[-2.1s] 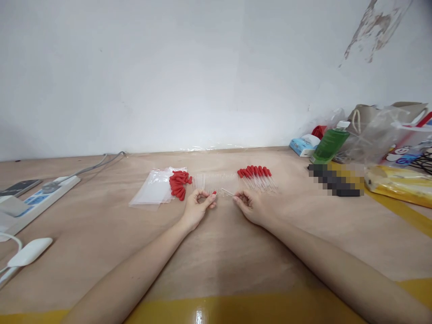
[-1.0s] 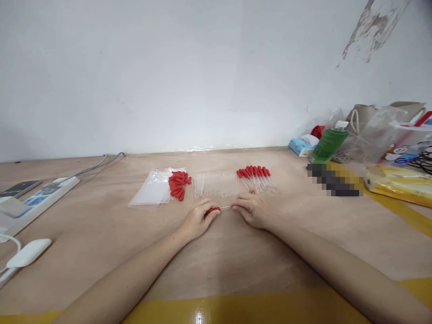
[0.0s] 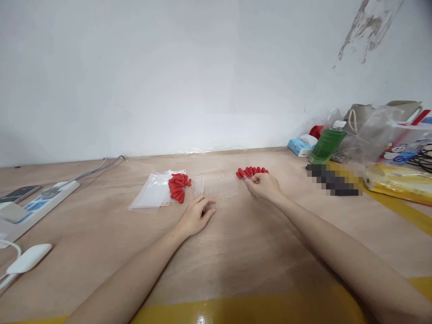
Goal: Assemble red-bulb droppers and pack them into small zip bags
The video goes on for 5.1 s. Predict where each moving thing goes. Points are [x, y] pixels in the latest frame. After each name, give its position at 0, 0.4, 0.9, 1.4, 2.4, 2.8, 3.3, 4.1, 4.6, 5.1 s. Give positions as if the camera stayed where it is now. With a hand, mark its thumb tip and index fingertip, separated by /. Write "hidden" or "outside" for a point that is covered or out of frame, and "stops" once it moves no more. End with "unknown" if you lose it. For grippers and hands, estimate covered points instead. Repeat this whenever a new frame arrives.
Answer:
red rubber bulb: hidden hidden hidden hidden [167, 180] [210, 199] [213, 203] [211, 205] stops
clear dropper tube: hidden hidden hidden [238, 180] [233, 190] [230, 195] [227, 202] [224, 206] stops
left hand: [214, 210]/[216, 204] [214, 209]/[216, 208] [214, 210]/[217, 208] [178, 179]/[177, 176] [164, 183]/[175, 178] [209, 200]/[213, 196] [217, 206]/[218, 203] [216, 207]/[217, 204] stops
right hand: [248, 180]/[252, 187] [242, 179]/[248, 187] [238, 183]/[240, 187] [239, 182]/[240, 186] [239, 198]/[233, 193] [239, 200]/[235, 198] [236, 206]/[231, 204] [233, 208]/[228, 208] [230, 205]/[225, 206] [228, 207]/[229, 210]

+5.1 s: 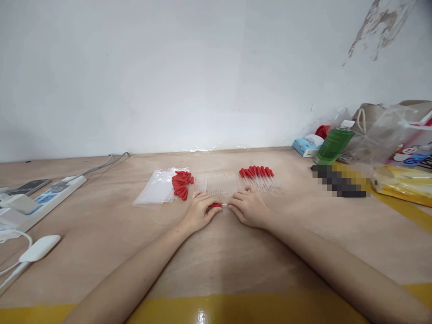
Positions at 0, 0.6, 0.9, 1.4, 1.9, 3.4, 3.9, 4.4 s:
red rubber bulb: [216, 205] [242, 173] [240, 173] stops
clear dropper tube: [226, 206] [249, 181] [245, 182] [246, 184] [246, 184] hidden hidden hidden
red rubber bulb: hidden hidden hidden hidden hidden [178, 176] [174, 176] [197, 180]
left hand: [220, 208]/[222, 204] [216, 206]/[219, 199] [216, 206]/[219, 201] [216, 206]/[219, 205] [216, 206]/[219, 205] [177, 178]/[180, 177] [174, 179]/[177, 180] [198, 181]/[198, 179]
right hand: [231, 205]/[232, 208] [250, 177]/[252, 185] [246, 177]/[250, 181] [257, 180]/[260, 181] [255, 182]/[260, 187] [244, 193]/[241, 192] [244, 195]/[240, 195] [245, 194]/[238, 191]

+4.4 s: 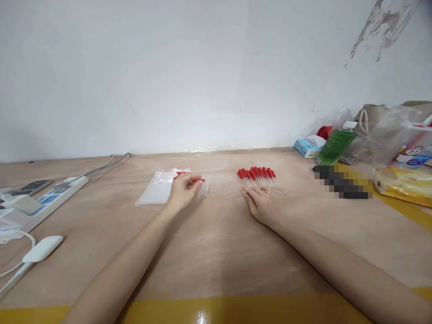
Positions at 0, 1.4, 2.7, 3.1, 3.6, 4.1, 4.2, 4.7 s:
red rubber bulb: [199, 181] [219, 209] [241, 174] stops
clear dropper tube: [241, 188] [230, 207] [249, 181] hidden hidden hidden hidden hidden
clear dropper tube: hidden hidden hidden hidden [239, 182] [239, 197] stops
left hand: [200, 182]/[200, 180] [224, 210]/[225, 211] [216, 207]/[219, 200] [217, 207]/[219, 205] [212, 199]/[211, 200] [181, 172]/[181, 174] [182, 174]/[181, 175] [178, 167]/[178, 166]
right hand: [247, 195]/[240, 192] [238, 206]/[232, 208] [252, 178]/[258, 185] [238, 182]/[240, 186] [240, 184]/[241, 188] [246, 204]/[241, 197] [246, 204]/[240, 197] [247, 205]/[240, 201]

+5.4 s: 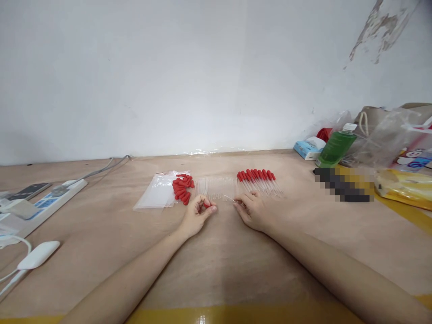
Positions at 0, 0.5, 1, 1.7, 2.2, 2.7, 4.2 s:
red rubber bulb: [211, 207] [212, 209] [215, 213] [215, 215] [247, 172] [237, 178] [237, 178]
clear dropper tube: [231, 200] [225, 209] [226, 212] [225, 214] [253, 181] [243, 187] hidden
left hand: [216, 207]/[208, 207] [218, 212]/[212, 205] [221, 215]/[222, 215] [222, 215]/[223, 216] [217, 215]/[218, 211] [217, 215]/[218, 214] [183, 169]/[184, 170]
right hand: [236, 204]/[234, 204] [234, 212]/[230, 211] [236, 209]/[230, 212] [229, 213]/[230, 216] [250, 180]/[252, 186] [244, 182]/[251, 191] [244, 203]/[241, 202]

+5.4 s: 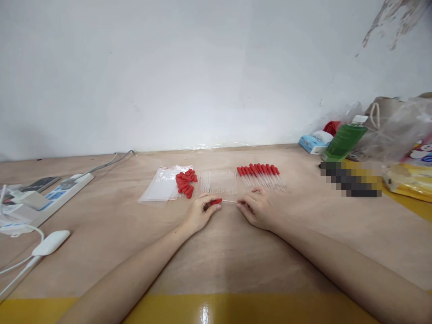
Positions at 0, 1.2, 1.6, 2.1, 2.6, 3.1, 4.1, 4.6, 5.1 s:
red rubber bulb: [216, 202] [217, 210] [218, 212] [217, 208] [215, 209] [251, 167] hidden hidden hidden
clear dropper tube: [230, 202] [230, 209] [230, 210] [229, 207] [227, 209] [258, 176] hidden hidden hidden
red rubber bulb: hidden hidden hidden hidden hidden hidden [185, 191] [187, 190] [207, 195]
clear dropper tube: hidden hidden hidden hidden hidden hidden hidden [245, 186] [238, 196]
left hand: [220, 205]/[222, 200] [224, 213]/[226, 212] [224, 214]/[226, 214] [222, 210]/[223, 207] [221, 211]/[222, 201] [219, 210]/[219, 200] [192, 190]/[187, 190] [190, 189]/[189, 193] [205, 197]/[209, 192]
right hand: [241, 205]/[239, 205] [239, 207]/[240, 212] [235, 209]/[240, 216] [235, 206]/[235, 211] [236, 209]/[237, 211] [255, 174]/[258, 182] [236, 178]/[238, 182] [251, 192]/[253, 194] [245, 200]/[240, 198]

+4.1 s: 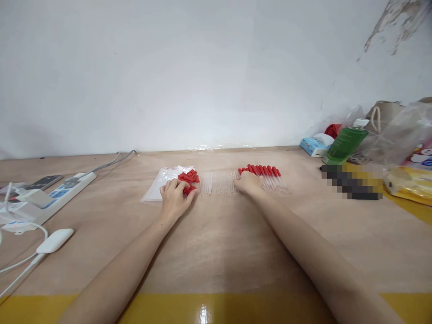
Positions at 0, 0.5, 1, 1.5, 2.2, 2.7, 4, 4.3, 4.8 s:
red rubber bulb: [187, 191] [189, 191] [208, 195] [220, 204] [221, 213] [220, 215] [240, 172] stops
clear dropper tube: hidden [247, 187] [239, 196] [233, 204] [233, 212] [231, 215] hidden hidden hidden
left hand: [194, 190]/[189, 190] [192, 189]/[191, 193] [207, 197]/[212, 193] [222, 208]/[225, 204] [227, 215]/[228, 216] [227, 217]/[228, 219] [196, 195]/[196, 192] [194, 194]/[194, 193] [193, 194]/[194, 194]
right hand: [238, 179]/[239, 183] [253, 193]/[255, 195] [247, 201]/[242, 199] [241, 208]/[236, 207] [239, 211]/[236, 214] [234, 213]/[233, 218] [243, 177]/[248, 181] [236, 183]/[239, 183] [239, 180]/[240, 185]

